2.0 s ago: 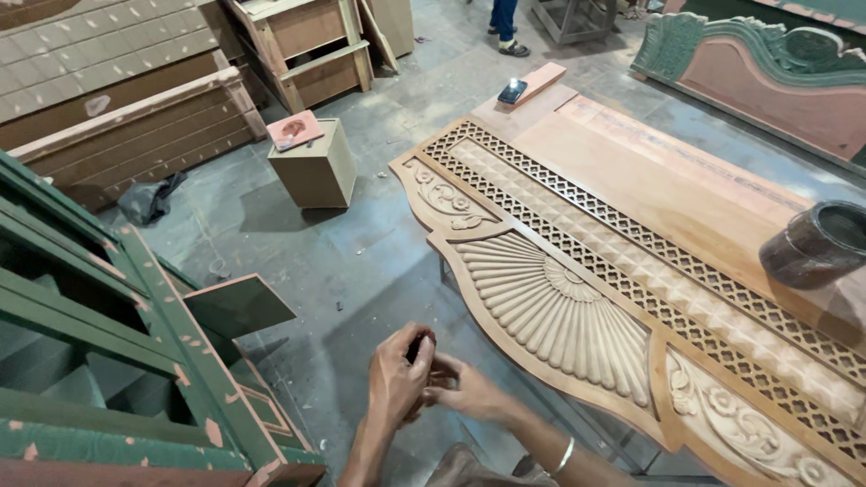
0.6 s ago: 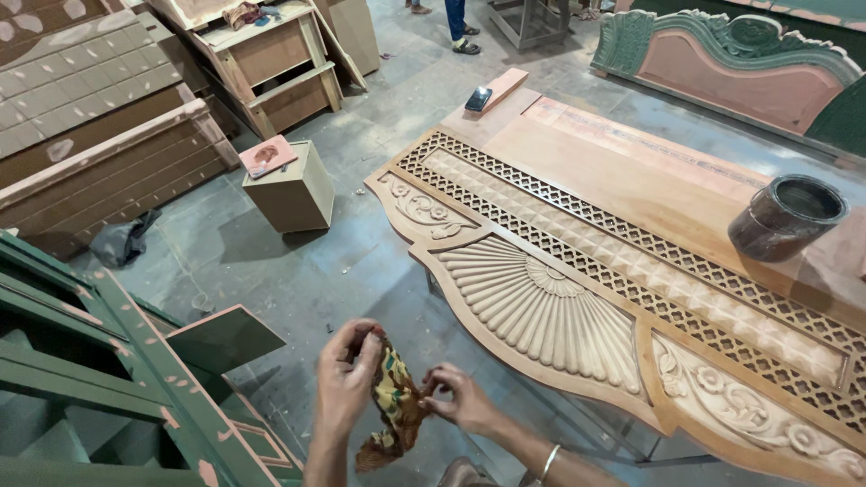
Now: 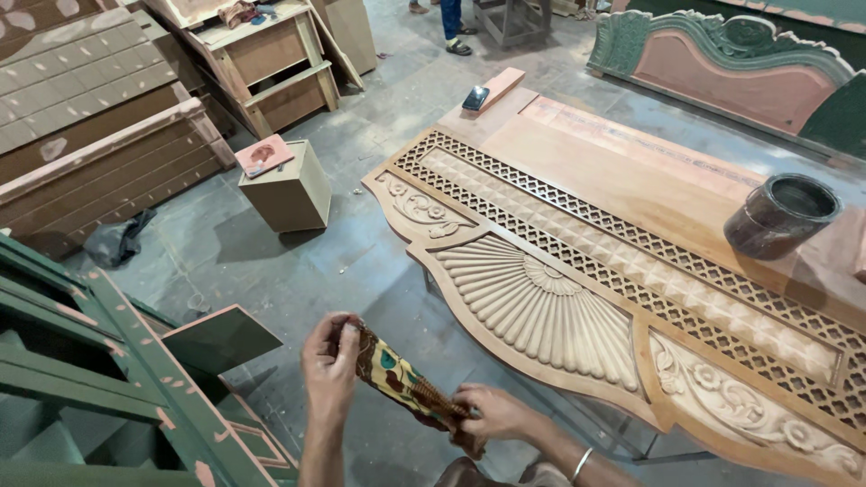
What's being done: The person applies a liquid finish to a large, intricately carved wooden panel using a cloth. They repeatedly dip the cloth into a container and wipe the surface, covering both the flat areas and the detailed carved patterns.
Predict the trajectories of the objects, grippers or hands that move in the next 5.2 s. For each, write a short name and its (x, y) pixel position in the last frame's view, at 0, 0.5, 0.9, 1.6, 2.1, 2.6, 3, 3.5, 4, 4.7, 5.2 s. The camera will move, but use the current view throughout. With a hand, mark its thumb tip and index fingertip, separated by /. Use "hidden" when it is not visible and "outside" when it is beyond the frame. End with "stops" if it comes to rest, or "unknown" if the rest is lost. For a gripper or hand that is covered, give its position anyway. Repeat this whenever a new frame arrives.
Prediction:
brown patterned cloth: (406, 387) (390, 378) (379, 357) (440, 369) (453, 370) (423, 394) (428, 372) (464, 372) (540, 391) (565, 411) (513, 410)
left hand: (352, 326)/(357, 323) (287, 322)/(291, 317) (220, 308)/(224, 307) (399, 360)/(424, 358) (435, 349)/(440, 331) (367, 382)/(362, 376) (381, 373)/(368, 354) (429, 364)/(425, 341) (524, 393)/(499, 357) (524, 414)/(464, 368) (510, 394)/(470, 347)
right hand: (466, 425)/(457, 410) (481, 377)/(479, 379) (473, 386)/(470, 352) (433, 363)/(427, 340) (493, 375)/(452, 398) (452, 375)/(450, 381) (482, 392)/(494, 402) (505, 412)/(491, 378) (575, 425)/(578, 417) (627, 442)/(608, 408) (561, 441)/(562, 430)

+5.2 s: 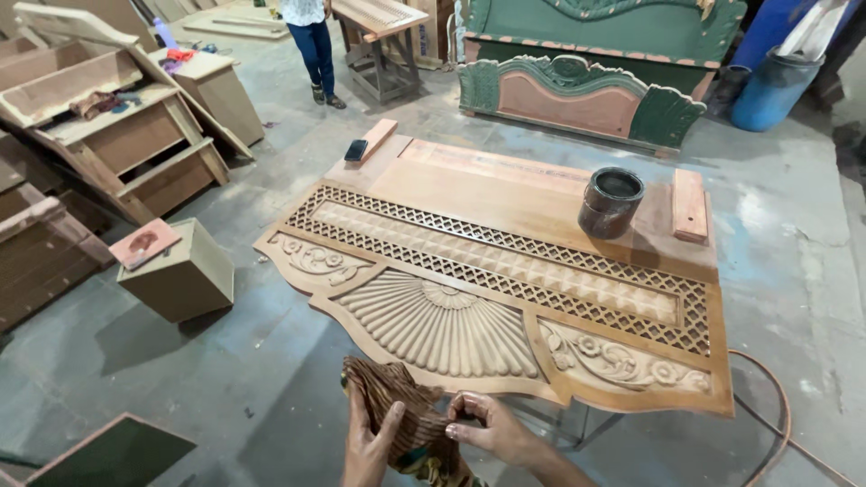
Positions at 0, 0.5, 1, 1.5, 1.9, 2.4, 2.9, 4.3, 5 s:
brown patterned cloth: (403, 419) (358, 412) (350, 404) (330, 396) (311, 409) (295, 408) (378, 426) (491, 469) (514, 444)
left hand: (396, 404)/(356, 373) (353, 399)/(335, 361) (324, 381)/(315, 350) (308, 381)/(291, 346) (254, 381)/(243, 349) (217, 378)/(201, 342) (300, 423)/(293, 429) (454, 454)/(478, 454) (488, 414)/(486, 398)
right hand: (449, 433)/(450, 423) (388, 425)/(394, 407) (394, 425)/(395, 403) (369, 426)/(378, 387) (373, 409)/(385, 380) (399, 434)/(399, 426) (387, 434)/(377, 382) (511, 415)/(484, 427) (532, 422)/(517, 413)

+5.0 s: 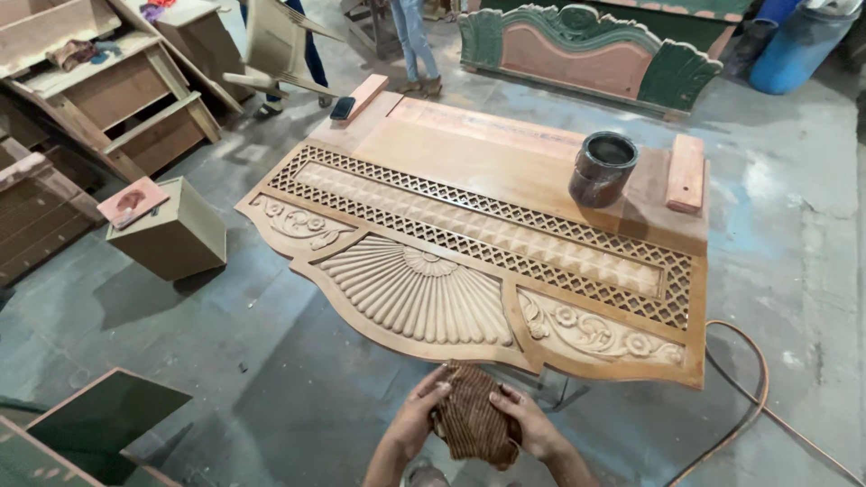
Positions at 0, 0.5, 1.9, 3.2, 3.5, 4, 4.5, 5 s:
brown patterned cloth: (472, 414) (444, 369) (388, 309) (473, 287) (484, 279) (490, 282) (470, 277) (475, 266)
left hand: (446, 386)/(449, 369) (419, 351)/(435, 348) (378, 288)/(386, 277) (453, 273)/(454, 269) (460, 269)/(458, 266) (464, 265)/(455, 256) (457, 271)/(447, 267) (465, 264)/(460, 270)
right hand: (491, 393)/(479, 384) (463, 349)/(466, 340) (412, 291)/(415, 280) (476, 275)/(468, 274) (486, 271)/(487, 252) (490, 266)/(487, 263) (479, 269)/(474, 267) (479, 265)/(478, 262)

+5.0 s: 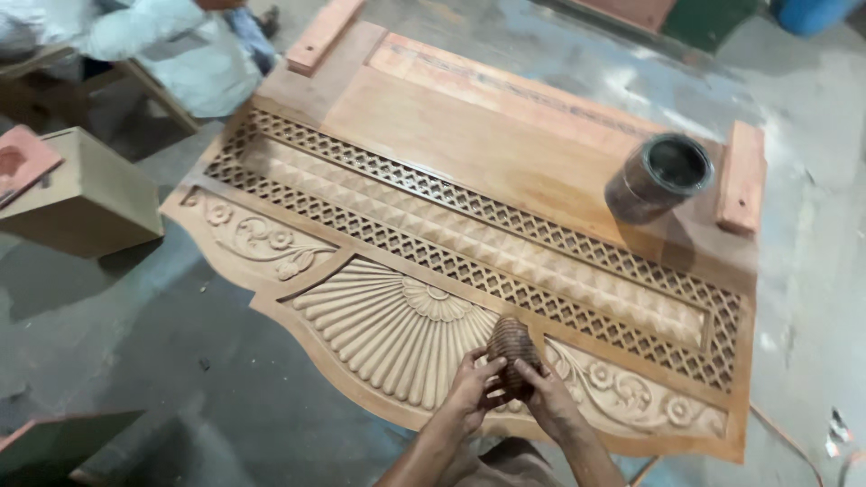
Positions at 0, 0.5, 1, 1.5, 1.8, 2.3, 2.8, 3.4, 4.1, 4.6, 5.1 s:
brown patterned cloth: (513, 356) (652, 348) (740, 192) (703, 174) (683, 164) (710, 167) (716, 235) (636, 341) stops
left hand: (502, 358)/(488, 349) (552, 333)/(549, 327) (581, 257)/(569, 235) (596, 245)/(580, 224) (594, 244)/(579, 223) (594, 242)/(578, 223) (586, 253)/(579, 231) (573, 301)/(564, 280) (583, 301)/(568, 279) unknown
right hand: (522, 362)/(514, 344) (674, 340)/(652, 331) (755, 189)/(738, 179) (645, 173)/(652, 172) (691, 157)/(678, 158) (718, 168)/(711, 172) (728, 208)/(728, 235) (640, 359)/(631, 332) (641, 350)/(626, 337) (647, 347)/(631, 340) (638, 358)/(631, 337)

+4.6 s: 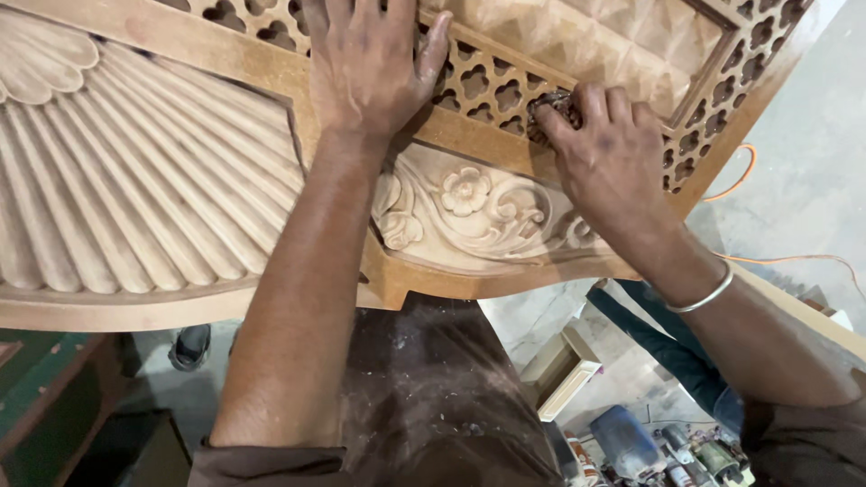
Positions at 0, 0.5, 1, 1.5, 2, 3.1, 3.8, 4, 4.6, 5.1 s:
brown patterned cloth: (552, 115) (547, 123) (583, 118) (572, 97) (626, 112) (593, 118) (664, 109) (557, 117) (473, 62) (663, 133)
right hand: (571, 133)/(544, 113) (545, 157)/(546, 110) (584, 125)/(575, 91) (581, 84)/(580, 92) (611, 104)/(615, 86) (590, 113)/(604, 110) (643, 125)/(668, 76) (566, 150)/(577, 90) (506, 109)/(487, 44) (661, 166)/(683, 105)

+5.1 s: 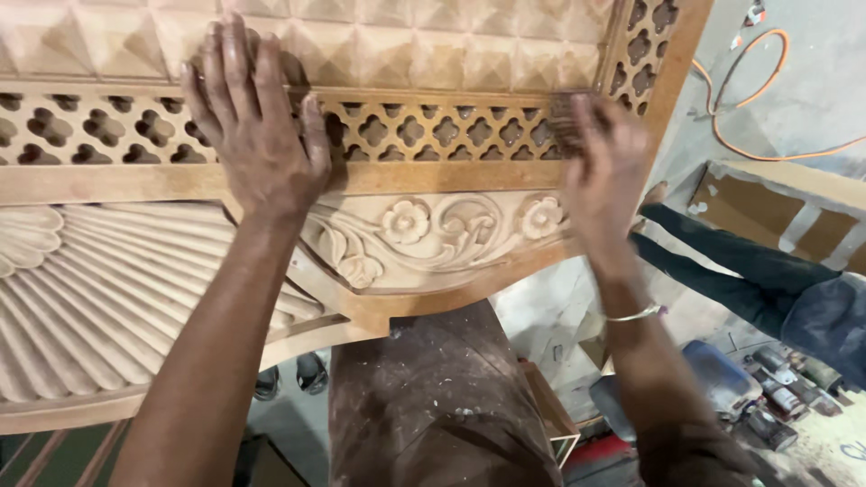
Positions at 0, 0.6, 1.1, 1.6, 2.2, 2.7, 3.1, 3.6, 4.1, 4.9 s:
brown patterned cloth: (571, 122) (504, 154) (490, 127) (495, 148) (489, 139) (510, 123) (505, 131) (495, 134) (490, 134) (584, 167)
left hand: (301, 90)/(259, 40) (235, 106)/(188, 44) (239, 109)/(188, 44) (315, 108)/(273, 48) (315, 106)/(272, 50) (315, 107)/(276, 51) (315, 104)/(277, 49) (315, 106)/(278, 52) (315, 106)/(280, 50) (312, 106)/(273, 40)
right hand: (584, 150)/(577, 93) (514, 186)/(496, 139) (497, 162)/(468, 128) (500, 175)/(490, 139) (485, 165)/(480, 135) (522, 159)/(487, 128) (510, 157)/(493, 127) (492, 165)/(477, 132) (490, 164)/(484, 111) (587, 154)/(589, 138)

